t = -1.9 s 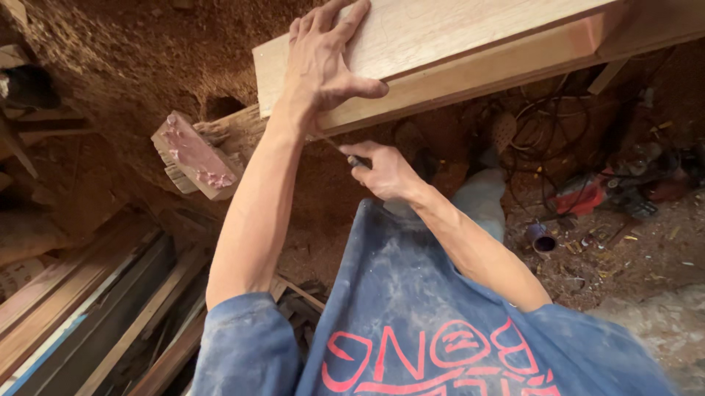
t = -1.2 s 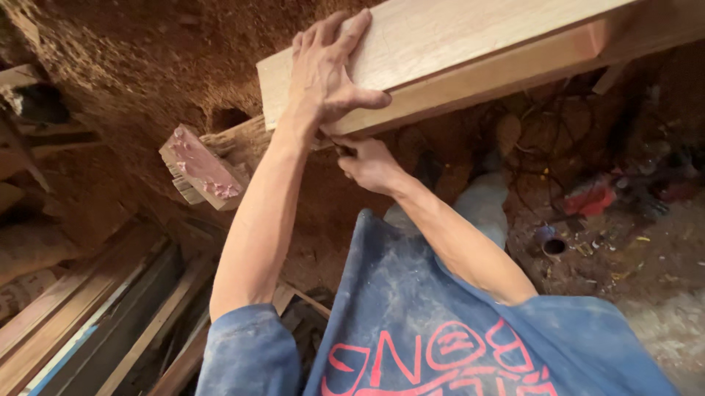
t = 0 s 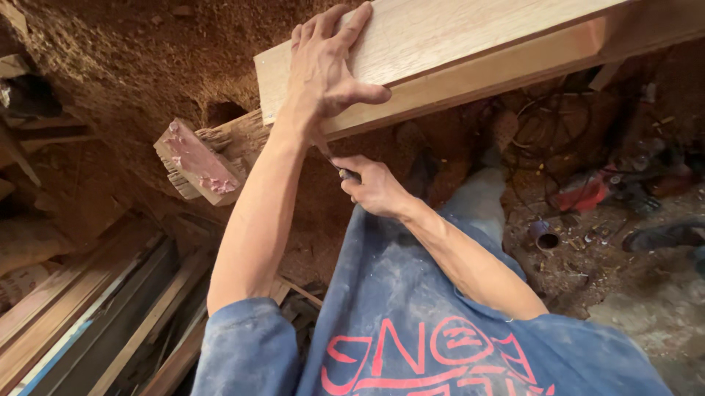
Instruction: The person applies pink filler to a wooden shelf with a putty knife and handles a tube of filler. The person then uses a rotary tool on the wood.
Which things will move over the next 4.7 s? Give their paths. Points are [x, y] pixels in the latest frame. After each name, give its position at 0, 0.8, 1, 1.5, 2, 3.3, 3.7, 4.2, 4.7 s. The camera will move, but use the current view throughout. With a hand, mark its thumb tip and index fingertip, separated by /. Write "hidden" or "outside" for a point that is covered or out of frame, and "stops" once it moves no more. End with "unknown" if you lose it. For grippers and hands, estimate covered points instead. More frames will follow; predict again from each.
long wooden box shelf: [501, 38] [522, 25] [520, 28] [541, 15] outside [627, 35] [702, 9] outside hidden
putty knife: [336, 163] [347, 124] [347, 153] [350, 134] [461, 179] outside outside outside hidden
left hand: [379, 100]/[363, 4] [379, 98]/[363, 2] [379, 99]/[362, 4] [381, 102]/[366, 8] [389, 122]/[374, 35] [628, 98]/outside outside outside unknown
right hand: [346, 182]/[335, 160] [340, 136]/[333, 111] [348, 165]/[334, 143] [348, 150]/[335, 135] [480, 202]/[463, 175] outside outside outside unknown

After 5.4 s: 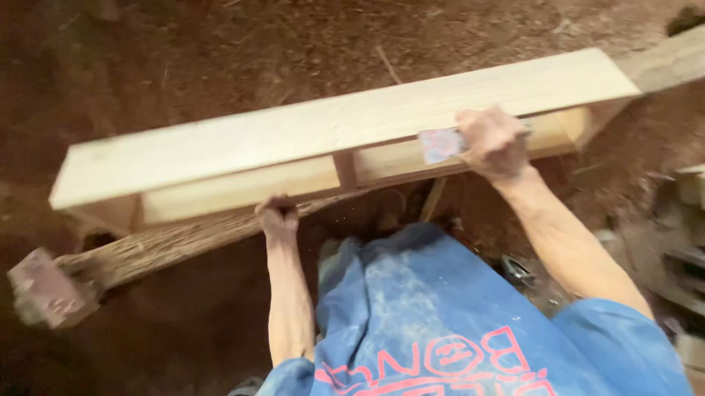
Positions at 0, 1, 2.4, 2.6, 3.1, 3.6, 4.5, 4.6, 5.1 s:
long wooden box shelf: [347, 137] [358, 167] [294, 188] [295, 189] [297, 174] [298, 177] stops
putty knife: [454, 143] [458, 184] [457, 167] [439, 172] [499, 193] [492, 147] [502, 146] [503, 145] [513, 142]
left hand: [272, 194]/[271, 200] [314, 207]/[335, 161] [324, 208]/[322, 153] [322, 209]/[325, 153] [315, 193]/[326, 139] [310, 193]/[326, 140] [323, 194]/[327, 139] [320, 194]/[329, 140] [319, 201]/[328, 141]
right hand: [458, 128]/[462, 125] [458, 179]/[472, 179] [461, 182]/[459, 162] [443, 190]/[438, 171] [499, 203]/[494, 181] [508, 170]/[498, 154] [523, 168]/[511, 149] [523, 153]/[517, 144] [529, 153]/[530, 155]

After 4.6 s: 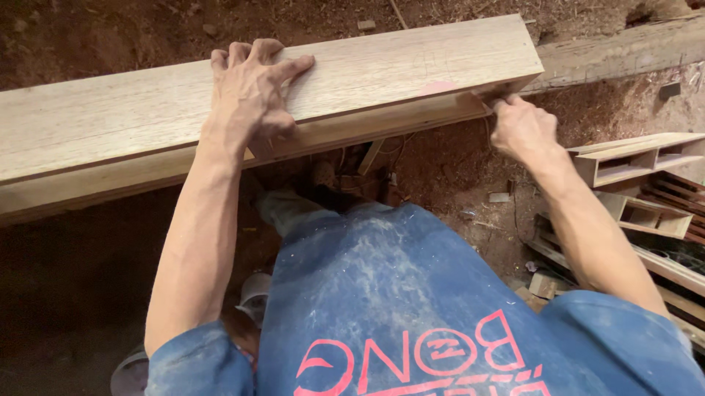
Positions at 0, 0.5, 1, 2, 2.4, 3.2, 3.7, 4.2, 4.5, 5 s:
long wooden box shelf: [264, 108] [266, 112] [266, 111] [265, 101] [260, 100] [256, 98] [307, 103] [292, 106] [300, 107] [288, 94]
putty knife: [489, 107] [488, 105] [488, 106] [495, 97] [484, 96] [405, 171] [417, 110] [441, 128] [432, 121] [366, 194]
left hand: [287, 136]/[309, 62] [287, 146]/[308, 64] [295, 146]/[310, 66] [286, 135]/[307, 55] [290, 141]/[307, 56] [274, 134]/[304, 57] [315, 149]/[340, 73] [306, 136]/[333, 63] [315, 143]/[335, 69] [263, 142]/[253, 54]
right hand: [509, 119]/[502, 108] [502, 118]/[502, 121] [506, 121]/[511, 121] [509, 112]/[505, 103] [492, 114]/[490, 101] [416, 183]/[401, 166] [407, 133]/[425, 105] [434, 161]/[448, 128] [437, 152]/[437, 130] [371, 208]/[359, 182]

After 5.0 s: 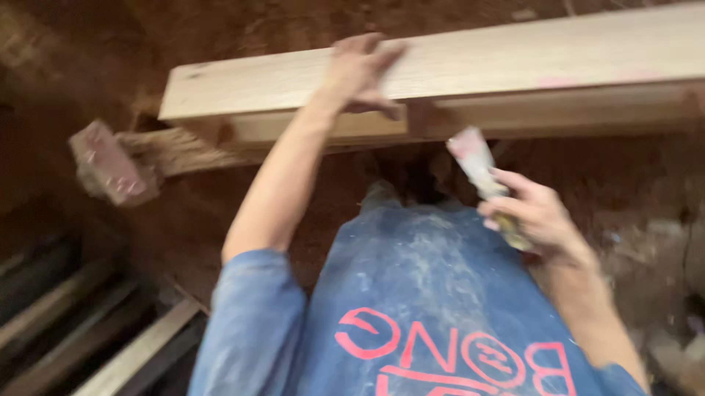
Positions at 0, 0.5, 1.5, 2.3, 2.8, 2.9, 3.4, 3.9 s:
long wooden box shelf: [430, 82] [428, 92] [430, 89] [436, 84] [435, 87] [432, 87] [453, 110] [463, 115]
putty knife: [488, 185] [432, 148] [456, 136] [439, 131] [442, 158] [437, 165] [519, 191] [512, 182]
left hand: [399, 125]/[405, 46] [381, 130]/[387, 51] [378, 131]/[384, 51] [381, 133]/[388, 54] [384, 130]/[394, 53] [382, 131]/[393, 54] [411, 150]/[434, 87] [413, 154]/[446, 89]
right hand: [490, 199]/[483, 173] [429, 162]/[436, 138] [456, 149]/[449, 125] [439, 139]/[436, 117] [450, 180]/[438, 156] [445, 186]/[435, 162] [502, 217]/[515, 191] [503, 199]/[521, 179]

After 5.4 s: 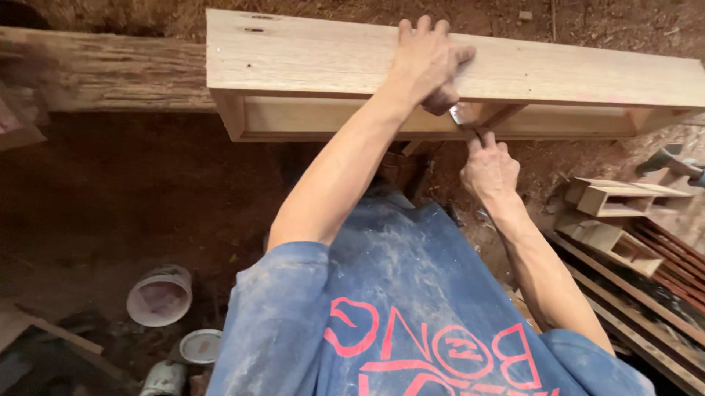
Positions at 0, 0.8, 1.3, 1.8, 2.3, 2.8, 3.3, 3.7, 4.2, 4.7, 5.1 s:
long wooden box shelf: [485, 79] [480, 84] [481, 83] [479, 84] [482, 86] [476, 87] [502, 93] [508, 94] [506, 99] [459, 107] [394, 102]
putty knife: [466, 123] [482, 147] [472, 146] [485, 136] [478, 134] [479, 153] [522, 130] [479, 175] [528, 147] [415, 189] [279, 150]
left hand: [440, 95]/[468, 55] [446, 101]/[463, 62] [440, 104]/[464, 63] [444, 115]/[467, 65] [448, 120]/[465, 68] [447, 125]/[466, 66] [378, 121]/[414, 51] [366, 119]/[404, 46] [364, 130]/[399, 56] [330, 127]/[355, 37] [305, 111]/[324, 29]
right hand: [474, 161]/[471, 135] [504, 169]/[494, 147] [472, 167]/[470, 147] [499, 153]/[497, 146] [484, 148]/[492, 146] [496, 170]/[487, 159] [506, 159]/[534, 123] [479, 195]/[490, 169] [523, 176]/[528, 155] [426, 209]/[410, 188] [282, 170]/[275, 146]

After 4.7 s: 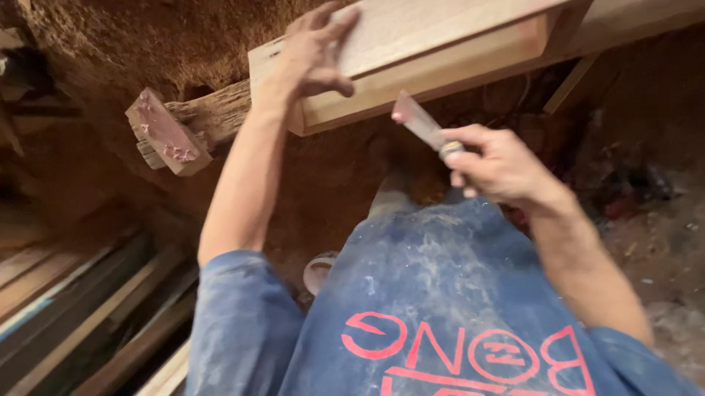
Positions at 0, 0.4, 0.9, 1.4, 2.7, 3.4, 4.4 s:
long wooden box shelf: [496, 27] [415, 54] [405, 59] [407, 57] [416, 49] [420, 53] [498, 4]
putty knife: [435, 137] [322, 133] [322, 127] [315, 144] [323, 124] [324, 125] [317, 120]
left hand: [348, 101]/[352, 9] [324, 93]/[326, 17] [327, 93]/[330, 16] [330, 93]/[332, 18] [327, 96]/[329, 20] [330, 99]/[331, 21] [319, 90]/[329, 13]
right hand: [448, 157]/[434, 138] [324, 149]/[320, 130] [322, 141]/[317, 122] [326, 163]/[318, 145] [315, 129]/[312, 117] [318, 132]/[316, 121] [316, 134]/[311, 110]

